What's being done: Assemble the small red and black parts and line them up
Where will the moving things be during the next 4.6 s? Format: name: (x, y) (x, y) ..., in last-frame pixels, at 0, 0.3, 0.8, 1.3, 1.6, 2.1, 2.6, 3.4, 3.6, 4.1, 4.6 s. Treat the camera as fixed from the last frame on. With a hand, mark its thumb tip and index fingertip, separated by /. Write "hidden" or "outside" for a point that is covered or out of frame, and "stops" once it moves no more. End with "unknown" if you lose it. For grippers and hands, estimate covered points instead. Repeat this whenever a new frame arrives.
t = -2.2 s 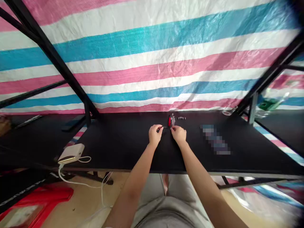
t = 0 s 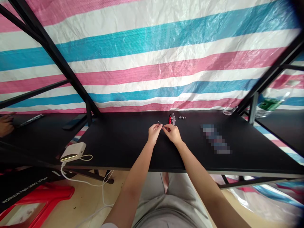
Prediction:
black pen barrel: (160, 124) (155, 123) (151, 123) stops
red pen barrel: (170, 121) (170, 121) (170, 121) (170, 121) (170, 121) (170, 121) (170, 121) (160, 125) (158, 124) (157, 123) (162, 124)
clear gray pen insert: hidden hidden hidden hidden hidden hidden (174, 122) (168, 125) (164, 124) (163, 123) hidden
left hand: (162, 125)/(161, 125) (156, 123)/(156, 123) (152, 125)/(152, 124) (152, 124)/(151, 124) (152, 125)/(151, 125) (161, 125)/(161, 121) (168, 125)/(169, 123) (158, 126)/(158, 125) (157, 125)/(156, 124) (155, 124)/(154, 124) (160, 128)/(161, 120)
right hand: (164, 128)/(164, 128) (164, 129)/(163, 126) (164, 129)/(162, 128) (168, 128)/(166, 128) (173, 127)/(172, 128) (172, 128)/(171, 126) (173, 128)/(171, 125) (168, 127)/(167, 126) (167, 127)/(166, 126) (167, 127)/(165, 124) (165, 127)/(165, 123)

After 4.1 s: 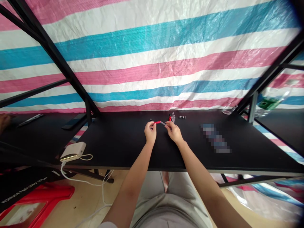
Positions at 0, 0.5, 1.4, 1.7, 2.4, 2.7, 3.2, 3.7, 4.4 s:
red pen barrel: (157, 123) (162, 123) (164, 123) (159, 122) (154, 121) stops
red pen barrel: hidden hidden hidden hidden hidden (169, 118) (169, 119) (167, 123) (161, 125)
left hand: (155, 124)/(154, 123) (160, 127)/(161, 120) (148, 126)/(147, 122) (152, 125)/(150, 123) (152, 124)/(151, 123) (152, 127)/(152, 124) (169, 125)/(171, 116) (168, 124)/(168, 123) (161, 126)/(160, 125)
right hand: (167, 126)/(165, 123) (165, 127)/(165, 123) (164, 126)/(165, 125) (158, 125)/(159, 125) (154, 124)/(155, 123) (160, 123)/(160, 122) (176, 123)/(175, 123) (173, 126)/(172, 124) (171, 127)/(170, 123)

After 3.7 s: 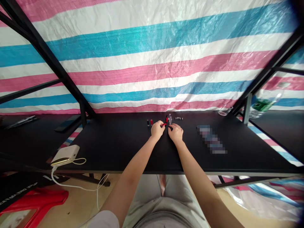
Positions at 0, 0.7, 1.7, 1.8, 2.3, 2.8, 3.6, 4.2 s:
red pen barrel: (163, 125) (157, 127) (153, 124) (153, 124) (159, 125) (159, 123) (154, 122) (154, 122)
clear gray pen insert: hidden (169, 122) (159, 125) (159, 125) hidden hidden hidden hidden
left hand: (164, 126)/(164, 125) (157, 128)/(156, 127) (151, 126)/(151, 124) (151, 125)/(150, 124) (157, 132)/(157, 122) (147, 128)/(144, 122) (146, 129)/(146, 124) (168, 127)/(167, 116)
right hand: (170, 128)/(169, 126) (167, 129)/(167, 124) (162, 129)/(160, 125) (162, 129)/(161, 125) (161, 129)/(161, 125) (159, 126)/(160, 125) (157, 125)/(158, 124) (175, 123)/(176, 121)

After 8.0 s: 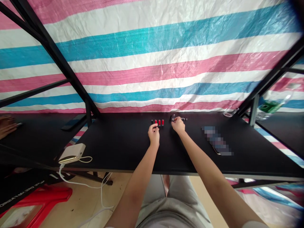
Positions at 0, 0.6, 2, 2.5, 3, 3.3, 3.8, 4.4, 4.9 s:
black pen barrel: (171, 118) (171, 118) (162, 127) (164, 126) (168, 125) (169, 125) (169, 125) (168, 123) (167, 122)
clear gray pen insert: (173, 118) (173, 116) (169, 125) (168, 126) hidden hidden hidden hidden hidden
left hand: (157, 128)/(157, 125) (157, 128)/(158, 126) (164, 127)/(163, 125) (163, 127)/(162, 124) (166, 130)/(165, 121) (165, 130)/(167, 123) (165, 131)/(168, 124) (160, 129)/(162, 124) (158, 129)/(159, 126)
right hand: (173, 122)/(174, 120) (169, 120)/(172, 119) (171, 128)/(171, 126) (171, 127)/(170, 125) (170, 128)/(170, 127) (170, 128)/(171, 127) (171, 128)/(171, 127) (167, 126)/(168, 125) (167, 126)/(168, 125)

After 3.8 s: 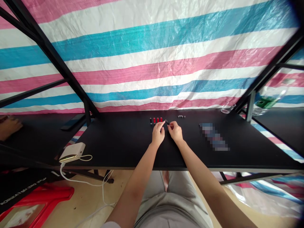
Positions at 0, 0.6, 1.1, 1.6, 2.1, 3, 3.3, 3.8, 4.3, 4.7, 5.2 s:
black pen barrel: (167, 122) (166, 120) (165, 120) (165, 120) (165, 120) (166, 119) (167, 119) (164, 127) (160, 124) stops
left hand: (163, 128)/(166, 121) (158, 127)/(160, 122) (156, 126)/(157, 123) (157, 124)/(159, 125) (157, 124)/(159, 125) (156, 125)/(158, 125) (159, 124)/(160, 124) (161, 123)/(161, 124) (157, 122)/(158, 124) (157, 123)/(157, 123) (163, 127)/(163, 125)
right hand: (169, 126)/(169, 125) (166, 123)/(166, 123) (165, 123)/(166, 122) (170, 125)/(169, 123) (170, 126)/(169, 124) (163, 127)/(163, 123) (169, 123)/(169, 123) (167, 125)/(166, 123) (164, 126)/(163, 124) stops

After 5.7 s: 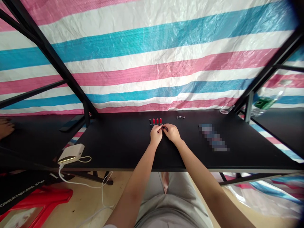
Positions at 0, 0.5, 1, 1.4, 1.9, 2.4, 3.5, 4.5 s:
red pen barrel: (161, 121) (161, 121) (161, 121) (161, 121) (161, 121) (161, 120) (165, 127) (164, 127)
black pen barrel: (163, 127) (170, 117) stops
right hand: (164, 129)/(163, 128) (169, 119)/(170, 119) (168, 118)/(169, 117) (170, 119)/(169, 117) (170, 119)/(170, 117) (173, 125)/(172, 121) (170, 127)/(168, 125) (168, 125)/(167, 130)

